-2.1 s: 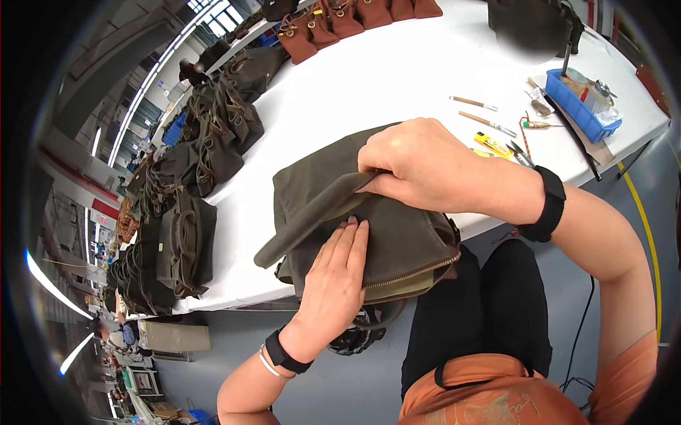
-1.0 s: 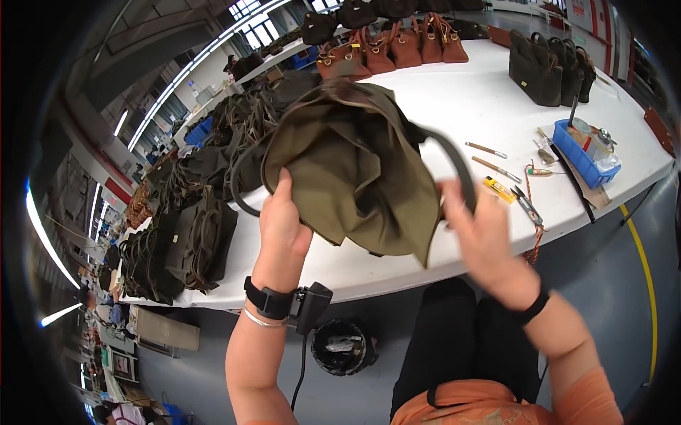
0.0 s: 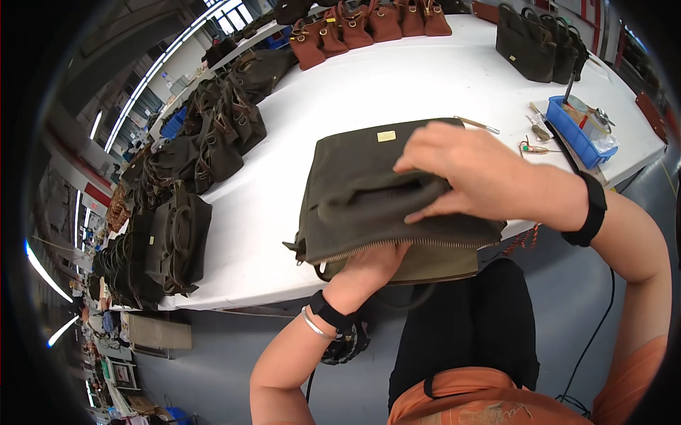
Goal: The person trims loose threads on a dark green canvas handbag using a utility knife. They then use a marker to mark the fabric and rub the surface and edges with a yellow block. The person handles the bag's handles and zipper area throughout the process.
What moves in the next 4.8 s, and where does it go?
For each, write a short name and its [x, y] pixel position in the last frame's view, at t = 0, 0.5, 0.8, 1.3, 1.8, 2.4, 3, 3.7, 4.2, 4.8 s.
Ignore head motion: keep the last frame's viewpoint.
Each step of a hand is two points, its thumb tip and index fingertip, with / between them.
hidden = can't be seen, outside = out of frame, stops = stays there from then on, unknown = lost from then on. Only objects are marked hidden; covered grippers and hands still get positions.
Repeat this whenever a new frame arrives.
dark green canvas handbag: [388, 200] [391, 184] [395, 188] [402, 200] [399, 206] [404, 213] [406, 215] [395, 220] [382, 213] [381, 215]
metal thread snips: [529, 188] [529, 188] [529, 188] [529, 188] [529, 188] [529, 188] [518, 174] [445, 191] [333, 269] [335, 266]
left hand: [415, 236]/[408, 207] [416, 249]/[407, 223] [414, 266]/[410, 238] [292, 228]/[291, 220] [317, 239]/[317, 230] [324, 260]/[323, 259] [324, 274]/[322, 271] [331, 271]/[330, 266] [336, 268]/[331, 265] [317, 271]/[314, 268]
right hand: [417, 208]/[409, 168] [380, 90]/[407, 91] [386, 95]/[415, 99] [414, 122]/[429, 129] [424, 155]/[433, 151] [438, 231]/[434, 208] [524, 177]/[519, 159] [486, 201]/[461, 170] [363, 271]/[365, 258] [363, 267]/[363, 258]

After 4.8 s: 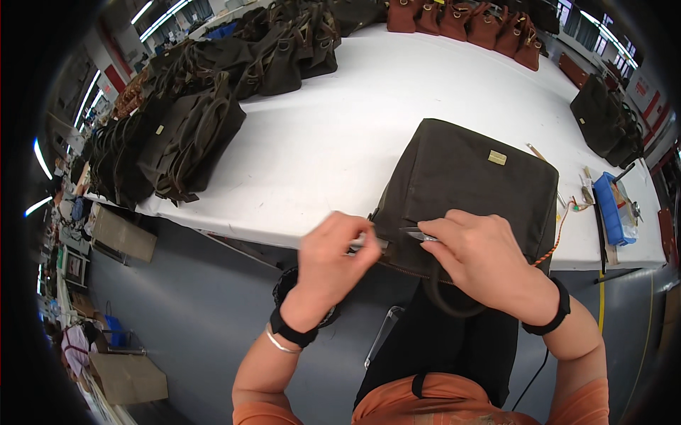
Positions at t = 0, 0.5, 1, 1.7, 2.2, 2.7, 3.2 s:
dark green canvas handbag: [470, 200] [466, 204] [470, 208] [471, 209] [468, 213] [488, 207] [506, 194]
metal thread snips: [420, 235] [469, 263] [513, 267] [560, 254] [576, 229] stops
left hand: [363, 231]/[366, 226] [380, 260]/[380, 252] [385, 253]/[383, 253] [374, 227]/[382, 249] [357, 233]/[364, 247] [422, 276]/[437, 255] [479, 286]/[503, 234]
right hand: [433, 246]/[436, 236] [468, 276]/[470, 250] [506, 280]/[511, 255] [555, 261]/[557, 244] [573, 230]/[578, 221] [526, 285]/[531, 249] [534, 199]/[535, 187]

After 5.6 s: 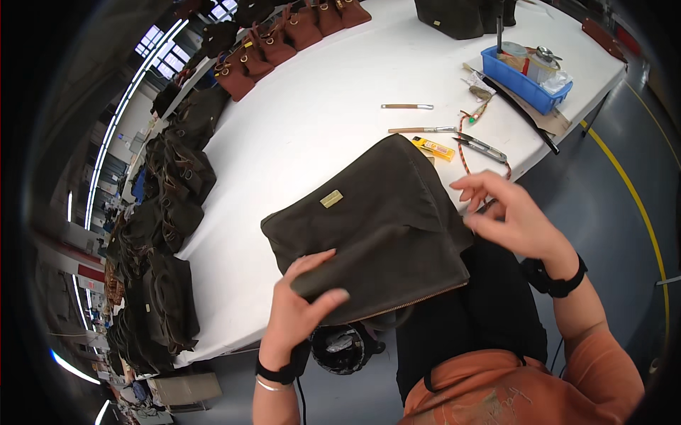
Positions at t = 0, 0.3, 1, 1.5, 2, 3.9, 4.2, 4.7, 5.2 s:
dark green canvas handbag: [367, 234] [372, 227] [328, 228] [326, 226] [332, 223] [332, 226] [333, 226] [325, 220] [325, 215]
left hand: [343, 284]/[329, 252] [362, 320]/[353, 266] [393, 291]/[382, 254] [380, 283]/[379, 267] [399, 287]/[394, 257] [379, 288]/[386, 271] [382, 288]/[388, 271] [391, 275]/[382, 262] [391, 271]/[382, 265]
right hand: [467, 217]/[451, 187] [467, 247]/[455, 205] [421, 250]/[400, 229] [431, 250]/[401, 229] [431, 249]/[404, 230] [408, 275]/[404, 263] [414, 271]/[407, 264] [407, 251]/[399, 243] [399, 249]/[393, 237]

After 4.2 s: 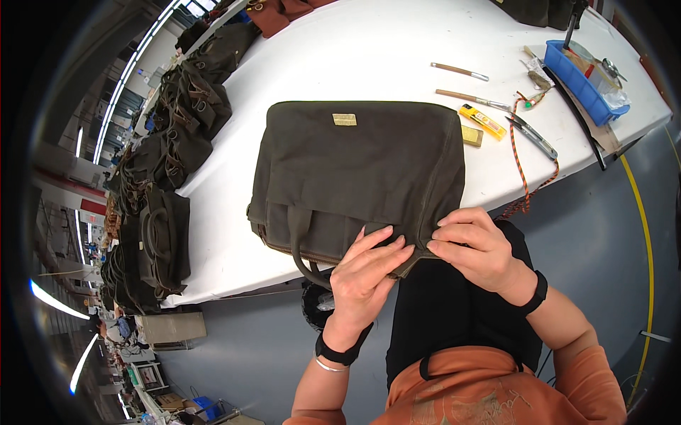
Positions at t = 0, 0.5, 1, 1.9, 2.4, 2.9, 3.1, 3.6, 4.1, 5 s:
dark green canvas handbag: [356, 183] [349, 174] [349, 168] [351, 168] [351, 160] [348, 154] [348, 152] [343, 156] stops
metal thread snips: [533, 137] [533, 137] [533, 137] [533, 137] [533, 137] [527, 120] [534, 118] [550, 127] stops
left hand: [397, 263]/[409, 247] [410, 251]/[406, 235] [412, 246]/[405, 238] [407, 248]/[402, 242] [396, 227]/[391, 223] [399, 219]/[395, 218] [400, 219]/[394, 218] [403, 218]/[395, 215] [400, 220]/[394, 221] [401, 222]/[394, 223]
right hand: [438, 253]/[434, 243] [434, 229]/[431, 218] [427, 224]/[425, 210] [427, 230]/[426, 214] [509, 153]/[496, 131] [539, 135]/[538, 129] [543, 128]/[541, 127] [541, 95]/[538, 94] [533, 131]/[537, 119] [549, 114]/[552, 110]

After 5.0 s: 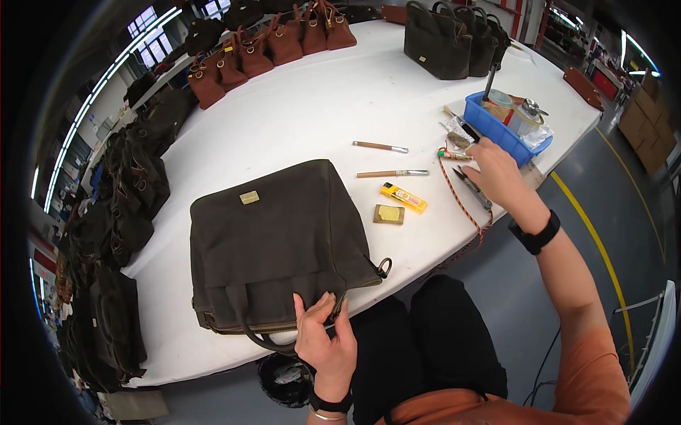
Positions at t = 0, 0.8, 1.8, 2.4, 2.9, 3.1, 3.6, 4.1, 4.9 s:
dark green canvas handbag: [280, 250] [279, 249] [276, 249] [277, 250] [276, 250] [275, 251] [240, 240] [241, 276] [241, 280]
green-capped pen tool with orange cord: [455, 156] [408, 240] [385, 257] [383, 261] [384, 259] [385, 258] [453, 236] [429, 259] [396, 283]
left hand: [339, 303]/[333, 305] [349, 301]/[338, 306] [350, 303]/[342, 308] [350, 303]/[341, 309] [349, 301]/[341, 308] [350, 303]/[342, 306] [272, 294]/[258, 266] [205, 336]/[215, 323] [306, 319]/[297, 307]
right hand: [472, 171]/[476, 166] [383, 267]/[394, 234] [362, 281]/[372, 254] [364, 281]/[373, 256] [367, 277]/[376, 251] [365, 278]/[373, 254] [439, 242]/[445, 225] [414, 271]/[420, 252] [382, 304]/[382, 288]

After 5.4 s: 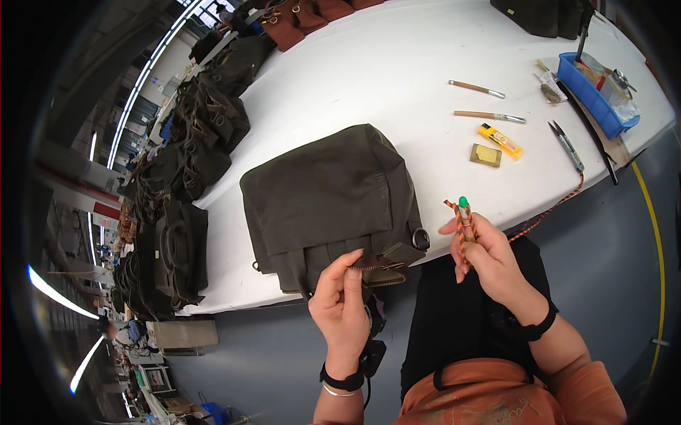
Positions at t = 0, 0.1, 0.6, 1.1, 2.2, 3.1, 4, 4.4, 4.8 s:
dark green canvas handbag: [328, 208] [329, 209] [325, 213] [328, 211] [332, 213] [331, 212] [340, 209] [334, 209] [342, 210]
green-capped pen tool with orange cord: [465, 223] [450, 234] [432, 238] [418, 233] [439, 245] [428, 249] [433, 248] [437, 248] [444, 258]
left hand: [354, 267]/[354, 255] [357, 270]/[359, 262] [388, 274]/[373, 281] [372, 264]/[367, 254] [407, 290]/[401, 269] [373, 269]/[377, 256] [358, 252]/[367, 242] [361, 280]/[367, 268] [394, 289]/[380, 279]
right hand: [461, 243]/[441, 230] [450, 259]/[423, 240] [425, 265]/[418, 235] [413, 247]/[405, 232] [434, 256]/[421, 231] [428, 261]/[410, 226] [413, 263]/[405, 247] [405, 271]/[408, 252] [408, 273]/[410, 255]

